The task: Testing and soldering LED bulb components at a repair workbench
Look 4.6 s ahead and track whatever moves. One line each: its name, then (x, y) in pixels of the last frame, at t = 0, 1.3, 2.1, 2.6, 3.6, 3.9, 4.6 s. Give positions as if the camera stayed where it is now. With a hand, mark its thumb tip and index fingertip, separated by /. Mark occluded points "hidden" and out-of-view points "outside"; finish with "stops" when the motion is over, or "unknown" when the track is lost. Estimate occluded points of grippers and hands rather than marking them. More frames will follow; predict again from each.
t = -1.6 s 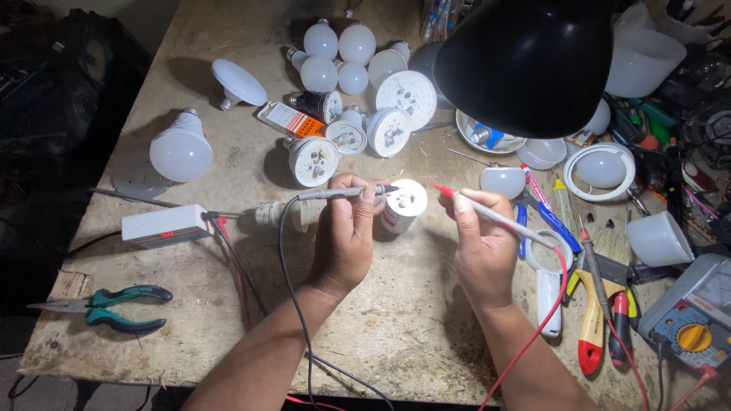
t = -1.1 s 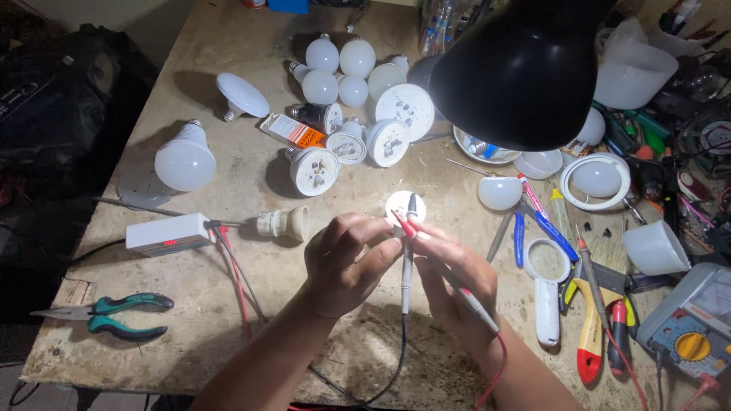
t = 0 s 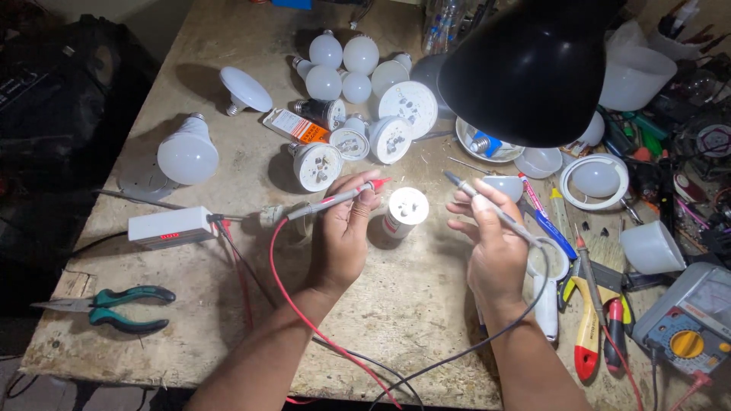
grey test probe with red tip and red lead: (337, 199) (353, 201) (358, 202) stops
grey test probe with black tip and black lead: (491, 208) (479, 219) stops
left hand: (370, 188)/(378, 172) (381, 198)/(382, 201) (385, 199)/(385, 202) stops
right hand: (478, 199)/(477, 182) (451, 210)/(450, 208) stops

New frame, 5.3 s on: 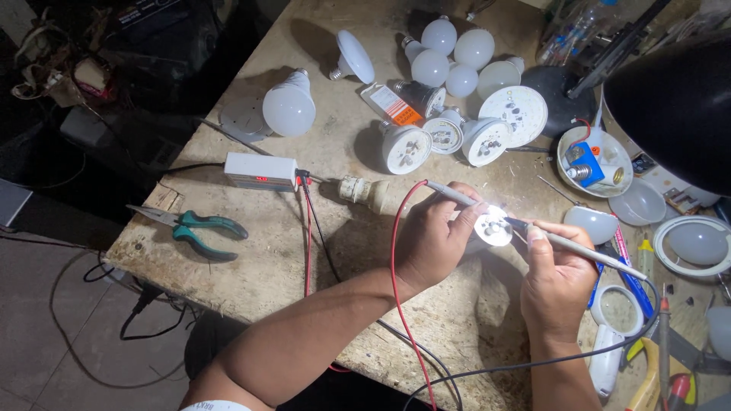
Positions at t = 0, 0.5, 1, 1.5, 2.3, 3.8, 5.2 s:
grey test probe with red tip and red lead: (457, 196) (453, 197) (449, 198) (443, 193) (447, 196) (453, 195) (433, 193)

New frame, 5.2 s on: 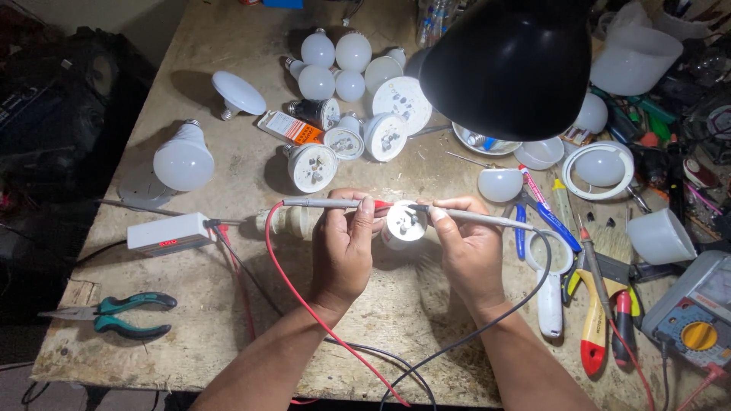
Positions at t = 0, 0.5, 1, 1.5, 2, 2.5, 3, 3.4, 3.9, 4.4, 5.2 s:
grey test probe with red tip and red lead: (336, 203) (341, 207) (349, 208) (352, 209) (353, 210) (350, 207) (351, 208) (352, 206) (352, 210) (343, 209) (348, 210)
left hand: (367, 200)/(370, 202) (372, 203)/(373, 206) (379, 206)/(378, 207) (381, 205)/(380, 208) (383, 206)/(382, 210) (379, 207)/(381, 208) (374, 207)/(381, 207) (374, 209)/(378, 205) (380, 206)/(380, 209) stops

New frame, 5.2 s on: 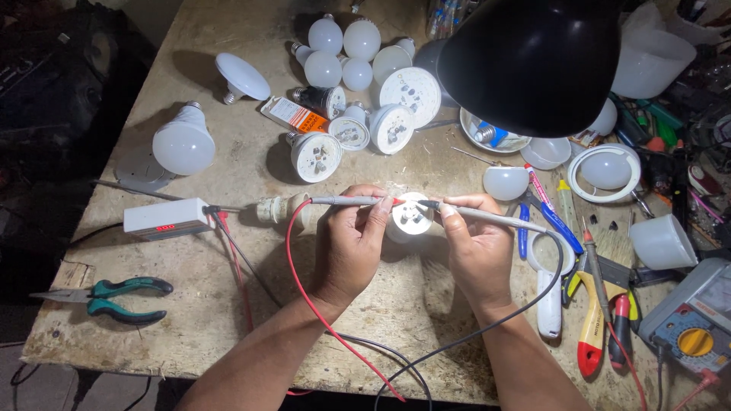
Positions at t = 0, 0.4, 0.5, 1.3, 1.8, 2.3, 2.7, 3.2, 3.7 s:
grey test probe with red tip and red lead: (355, 201) (360, 203) (360, 203) (358, 203) (359, 202) (360, 202) (356, 202) (359, 213) (375, 233)
left hand: (388, 198)/(387, 201) (392, 200)/(392, 203) (392, 200)/(392, 203) (387, 202)/(386, 204) (384, 203)/(387, 200) (384, 203)/(387, 200) (386, 202)/(386, 204) (375, 194)/(378, 189) (372, 178)/(382, 176)
right hand: (446, 206)/(448, 202) (445, 206)/(447, 201) (446, 206)/(448, 202) (445, 208)/(447, 201) (449, 207)/(449, 202) (448, 206)/(449, 203) (440, 209)/(442, 201) (457, 203)/(448, 188) (513, 194)/(498, 179)

